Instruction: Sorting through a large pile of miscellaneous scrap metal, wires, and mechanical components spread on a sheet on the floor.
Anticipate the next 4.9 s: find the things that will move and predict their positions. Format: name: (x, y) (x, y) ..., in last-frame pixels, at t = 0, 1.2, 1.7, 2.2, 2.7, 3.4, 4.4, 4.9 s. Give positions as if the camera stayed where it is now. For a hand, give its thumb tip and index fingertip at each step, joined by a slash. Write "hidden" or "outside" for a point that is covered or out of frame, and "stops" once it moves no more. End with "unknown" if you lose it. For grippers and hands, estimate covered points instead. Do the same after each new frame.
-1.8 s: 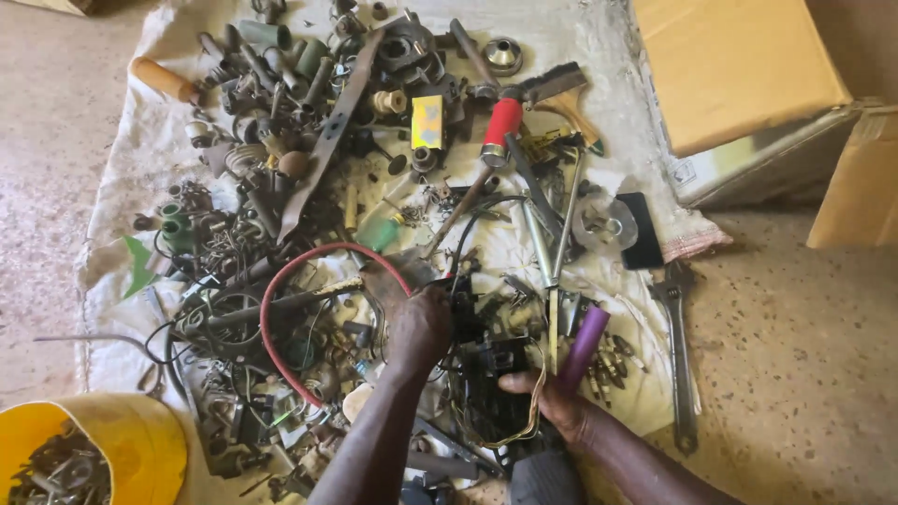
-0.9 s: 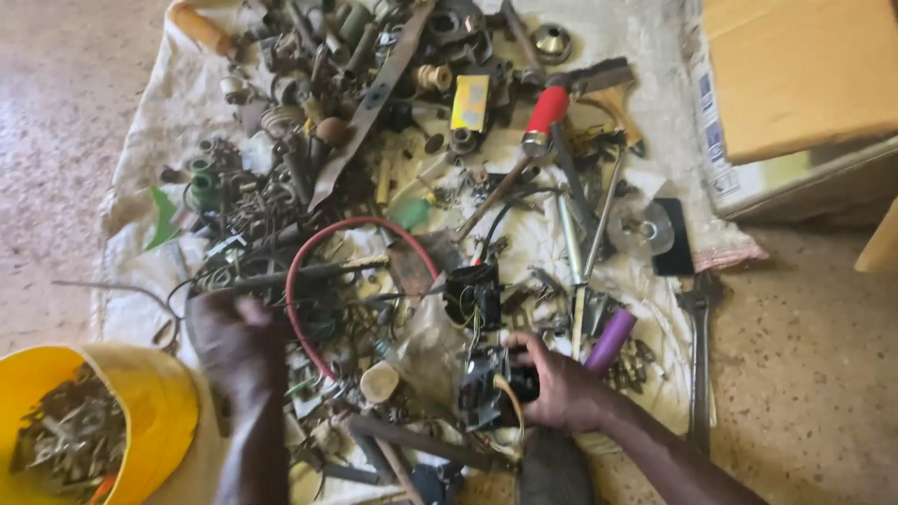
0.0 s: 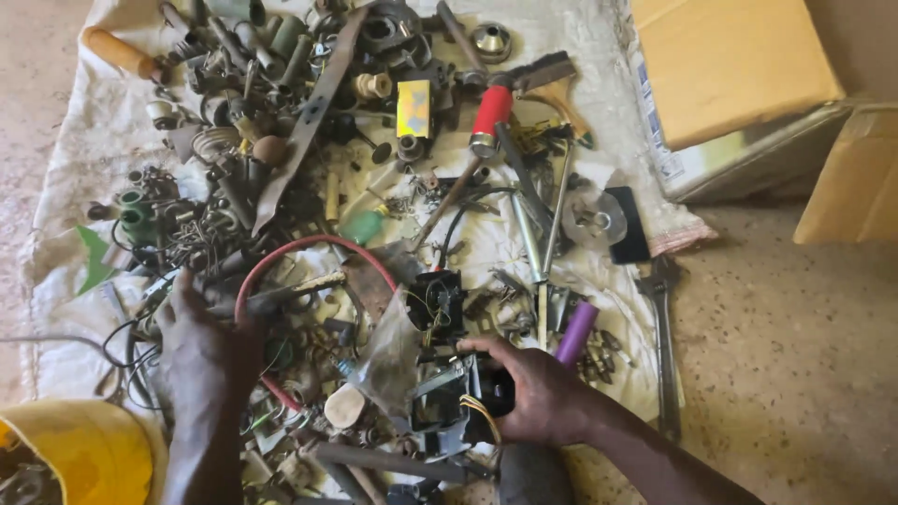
black plastic assembly with wires: (452, 379) (813, 365) (736, 346) (720, 336) stops
clear plastic bag: (389, 359) (401, 336) (400, 339) (398, 332) (407, 328) (405, 361) stops
handful of nuts and bolts: hidden hidden hidden hidden hidden (460, 207) (292, 333) (254, 364)
left hand: (251, 300)/(190, 273) (418, 346)/(430, 338) (408, 351)/(416, 340) (397, 341)/(410, 330) (407, 343)/(411, 335) (247, 265)/(249, 266) (291, 365)/(263, 306) (218, 374)/(230, 335)
right hand: (490, 435)/(460, 349) (845, 366)/(874, 355) (705, 385)/(726, 382) (526, 290)/(516, 274) (423, 201)/(406, 186) (419, 195)/(434, 207) (315, 342)/(319, 300) (264, 391)/(270, 313)

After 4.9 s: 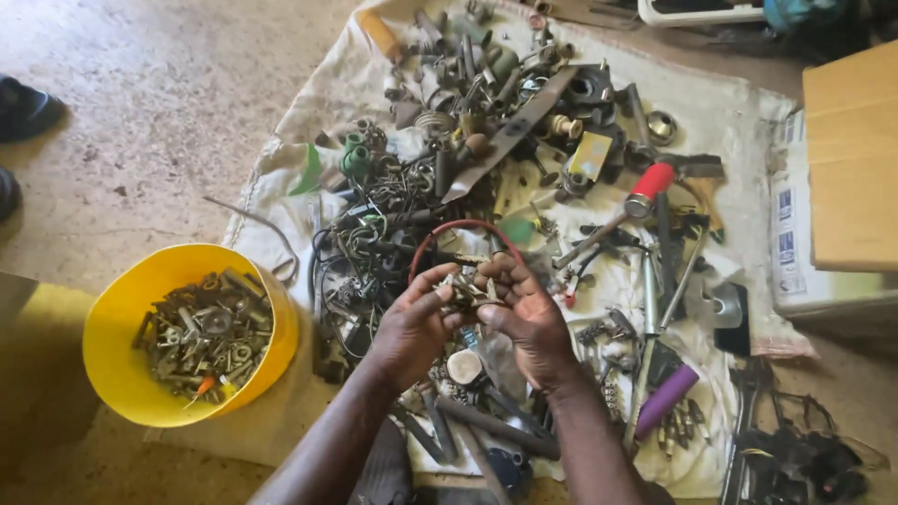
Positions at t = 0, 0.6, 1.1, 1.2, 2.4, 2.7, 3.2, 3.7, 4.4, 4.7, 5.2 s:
small green plastic bottle: (516, 230) (516, 230) (516, 230) (516, 230) (516, 230) (525, 222) (532, 245) (499, 320) (523, 231) stops
handful of nuts and bolts: (470, 290) (418, 282) hidden hidden hidden hidden hidden hidden hidden hidden hidden
left hand: (448, 286)/(453, 263) (397, 287)/(411, 260) unknown
right hand: (477, 313)/(493, 259) (468, 286)/(471, 276) (605, 188)/(603, 180) (604, 173)/(609, 164) (534, 211)/(532, 208) (545, 236)/(531, 214) (531, 277)/(537, 272) (579, 243)/(575, 239) (522, 291)/(517, 284) (501, 320)/(504, 313) (568, 222)/(573, 204)

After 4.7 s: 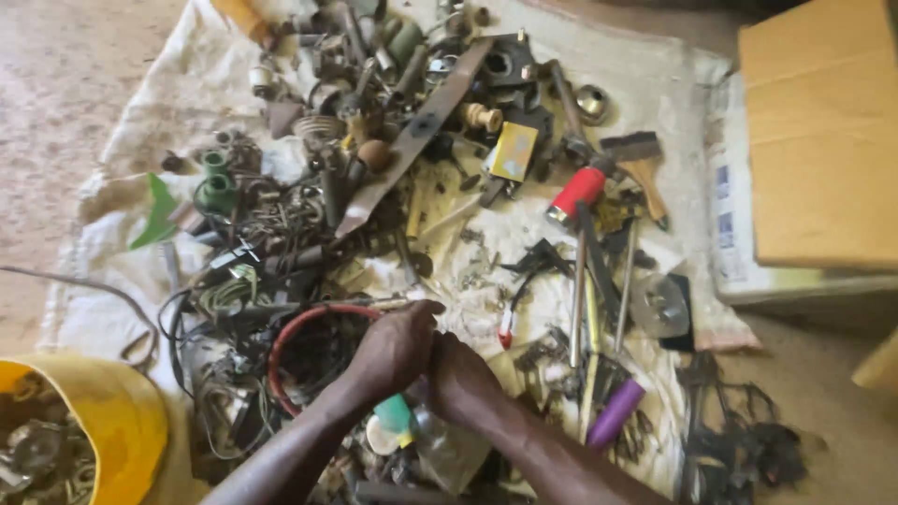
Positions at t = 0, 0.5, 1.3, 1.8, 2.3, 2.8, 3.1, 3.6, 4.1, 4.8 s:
handful of small screws: hidden hidden hidden hidden hidden hidden hidden hidden (416, 354) (415, 325)
left hand: (429, 313)/(441, 302) (398, 325)/(412, 308) (454, 355)/(448, 356) (359, 251)/(332, 163) (435, 238)/(358, 151) (446, 356)/(456, 346) (446, 369)/(457, 362) (413, 321)/(432, 324) (412, 323)/(432, 326) (417, 294)/(432, 299)
right hand: (423, 362)/(428, 347) (494, 230)/(498, 206) (449, 340)/(430, 336) (359, 235)/(415, 131) (448, 221)/(538, 153) (498, 236)/(499, 217) (458, 236)/(475, 206) (490, 237)/(492, 225) (469, 233)/(484, 228) (487, 239)/(488, 235)

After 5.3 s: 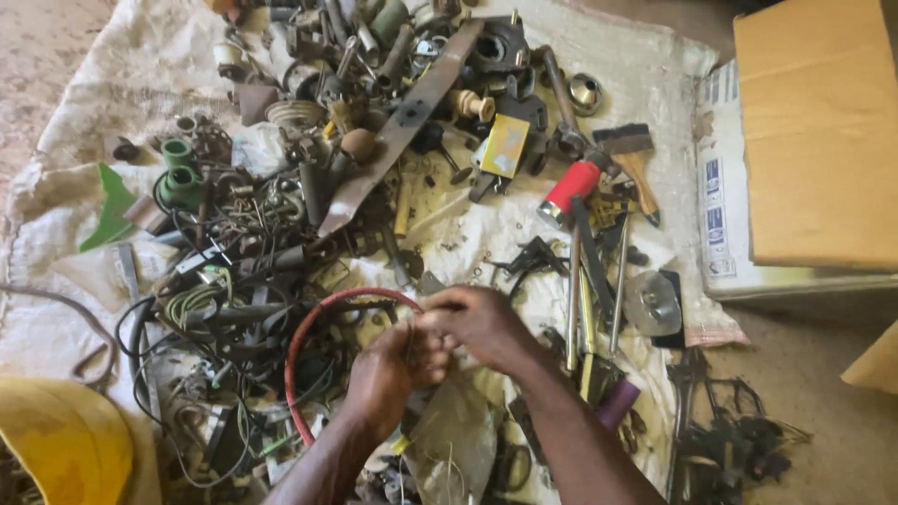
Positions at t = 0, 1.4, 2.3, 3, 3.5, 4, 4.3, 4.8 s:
handful of small screws: (418, 353) (404, 356) (398, 375) (399, 377) (398, 362) (405, 368) (406, 366) (400, 356)
left hand: (400, 321)/(433, 325) (403, 339)/(415, 332) (396, 339)/(416, 343) (400, 342)/(418, 343) (398, 335)/(416, 339) (403, 339)/(424, 343) (401, 342)/(424, 342) (390, 329)/(415, 332)
right hand: (440, 321)/(432, 301) (481, 294)/(476, 284) (486, 286)/(477, 277) (493, 291)/(484, 283) (475, 300)/(466, 297) (466, 246)/(466, 231) (447, 251)/(444, 240) (455, 247)/(450, 238)

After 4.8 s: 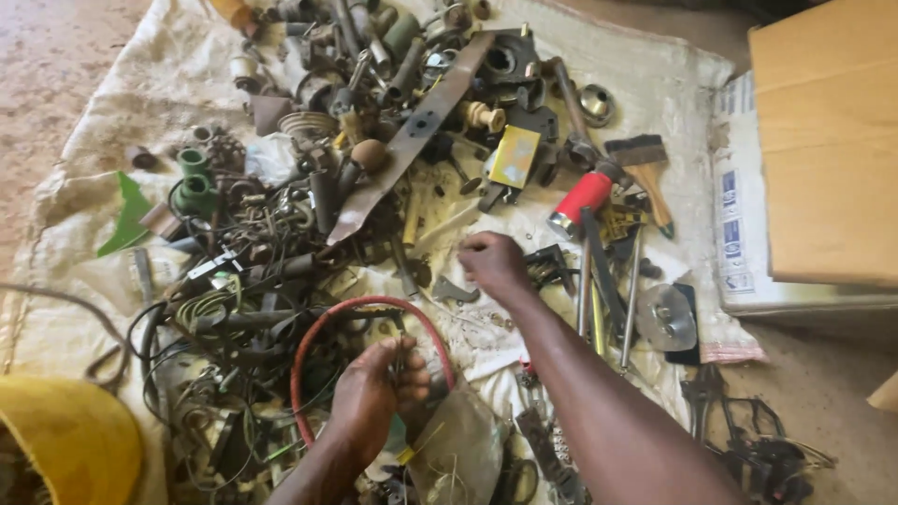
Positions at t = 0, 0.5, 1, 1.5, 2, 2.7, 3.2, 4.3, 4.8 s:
yellow rectangular metal plate: (514, 156) (514, 156) (514, 156) (514, 156) (514, 156) (511, 159) (478, 255) (463, 321) (463, 321)
handful of small screws: (398, 373) (400, 385) (389, 371) (401, 395) (404, 363) (408, 388) (400, 388) stops
left hand: (389, 345)/(415, 349) (394, 346)/(415, 354) (376, 342)/(404, 344) (393, 357)/(418, 369) (391, 330)/(419, 340) (402, 353)/(428, 372) (396, 348)/(420, 367) (385, 357)/(410, 374) (393, 355)/(419, 372)
right hand: (457, 263)/(451, 254) (425, 266)/(423, 256) (418, 311)/(412, 305) (472, 238)/(458, 229) (444, 286)/(438, 291) (510, 184)/(528, 180) (478, 265)/(492, 254) (528, 242)/(524, 235) (528, 241)/(521, 244)

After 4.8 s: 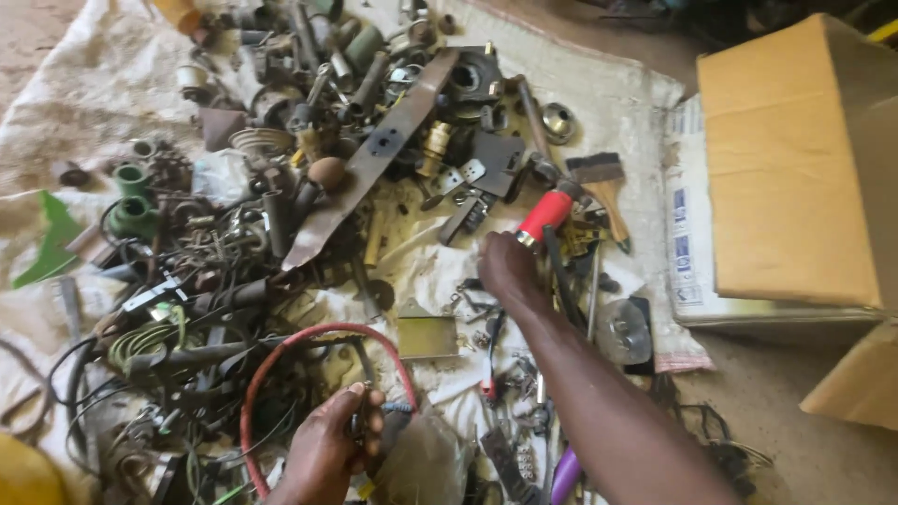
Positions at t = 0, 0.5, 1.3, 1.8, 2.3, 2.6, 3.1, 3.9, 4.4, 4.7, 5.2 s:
long flat mower blade: (380, 144) (380, 144) (380, 144) (380, 144) (377, 156) (403, 156) (534, 222) (560, 263) stops
handful of small screws: (361, 421) (330, 430) (268, 448) hidden hidden hidden hidden hidden hidden hidden hidden
rusty metal chain: hidden hidden hidden hidden hidden hidden hidden (326, 245) (359, 288) (361, 292) (354, 301)
left hand: (356, 386)/(384, 402) (333, 364)/(357, 377) (261, 387)/(284, 415) outside outside outside (193, 433)/(187, 382) (310, 394)/(309, 358) (316, 405)/(309, 351) (313, 405)/(312, 361) (309, 409)/(313, 386)
right hand: (495, 260)/(488, 262) (341, 385)/(337, 381) (373, 336)/(381, 312) (358, 324)/(372, 303) (339, 230)/(352, 240) (385, 230)/(381, 229) (522, 294)/(536, 303) (323, 244)/(348, 186) (413, 287)/(415, 283) (399, 266)/(398, 256) (366, 293)/(378, 284)

